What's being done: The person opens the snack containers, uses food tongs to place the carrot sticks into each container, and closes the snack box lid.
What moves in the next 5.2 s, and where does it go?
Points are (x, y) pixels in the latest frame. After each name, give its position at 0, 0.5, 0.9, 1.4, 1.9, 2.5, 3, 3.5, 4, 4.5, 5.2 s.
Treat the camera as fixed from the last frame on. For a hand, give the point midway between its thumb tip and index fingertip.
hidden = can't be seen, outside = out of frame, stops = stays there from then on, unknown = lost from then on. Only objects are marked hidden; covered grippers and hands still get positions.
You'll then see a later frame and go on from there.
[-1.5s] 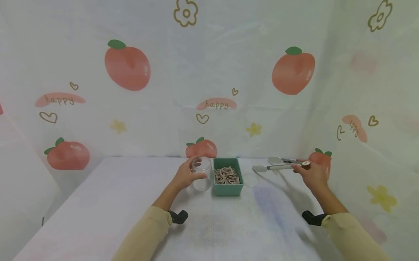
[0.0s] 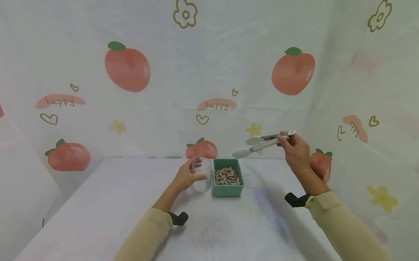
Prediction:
metal food tongs with white tips: (264, 143) (257, 147) (251, 154) (246, 159) (244, 160) (243, 160) (244, 161) stops
right hand: (278, 135) (271, 137) (265, 142) (256, 148) (249, 147) (241, 153) (240, 160) (242, 161) stops

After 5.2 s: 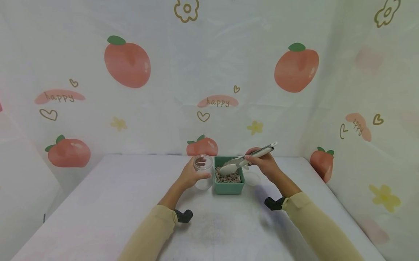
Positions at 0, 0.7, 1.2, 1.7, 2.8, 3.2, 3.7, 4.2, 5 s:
metal food tongs with white tips: (247, 159) (249, 158) (250, 153) (251, 145) (232, 135) (227, 140) (227, 147) (230, 148) (248, 148)
bunch of pale snack sticks: hidden (228, 172) (229, 168) (229, 159) (208, 149) (203, 154) (203, 160) (203, 184) (203, 184)
right hand: (244, 157) (247, 155) (248, 150) (248, 142) (228, 131) (223, 136) (224, 143) (227, 145) (245, 145)

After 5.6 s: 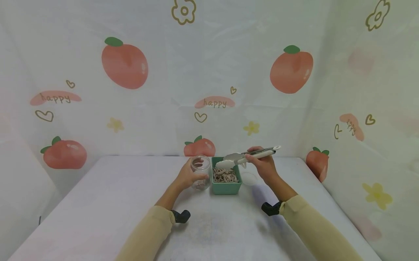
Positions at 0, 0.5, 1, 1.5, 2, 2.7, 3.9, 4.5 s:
metal food tongs with white tips: (247, 156) (243, 162) (243, 163) (245, 161) (248, 159) (251, 150) (230, 142) (229, 146)
bunch of pale snack sticks: hidden hidden hidden (225, 174) (226, 171) (225, 162) (203, 155) (202, 158)
right hand: (245, 155) (242, 161) (241, 162) (243, 160) (245, 157) (247, 148) (226, 139) (224, 145)

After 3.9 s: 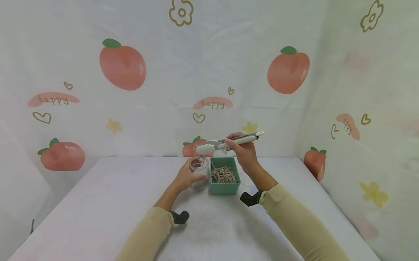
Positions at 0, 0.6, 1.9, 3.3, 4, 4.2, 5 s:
metal food tongs with white tips: (228, 142) (227, 147) (239, 150) (239, 163) (238, 162) (239, 162) (247, 154)
bunch of pale snack sticks: hidden hidden hidden hidden (219, 173) (220, 172) (223, 165)
right hand: (224, 140) (222, 145) (236, 148) (237, 162) (235, 161) (237, 160) (244, 152)

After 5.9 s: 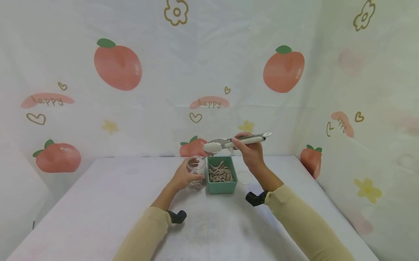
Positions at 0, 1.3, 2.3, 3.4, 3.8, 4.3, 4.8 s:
metal food tongs with white tips: (236, 141) (222, 150) (236, 148) (243, 158) (239, 161) (241, 162) (243, 161)
bunch of pale snack sticks: (210, 153) (196, 171) hidden hidden hidden hidden hidden
right hand: (232, 139) (219, 148) (233, 146) (241, 157) (236, 160) stops

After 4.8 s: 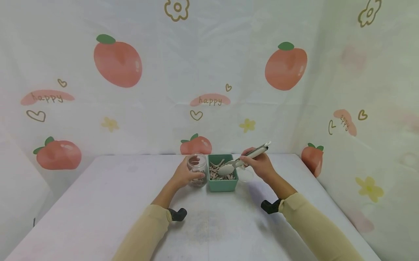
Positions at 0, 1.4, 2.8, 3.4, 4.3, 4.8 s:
metal food tongs with white tips: (244, 159) (239, 161) (240, 158) (243, 150) (235, 136) (225, 140)
bunch of pale snack sticks: hidden hidden (221, 173) (222, 164) (211, 153) (201, 157)
right hand: (240, 158) (235, 161) (236, 156) (240, 148) (231, 134) (220, 137)

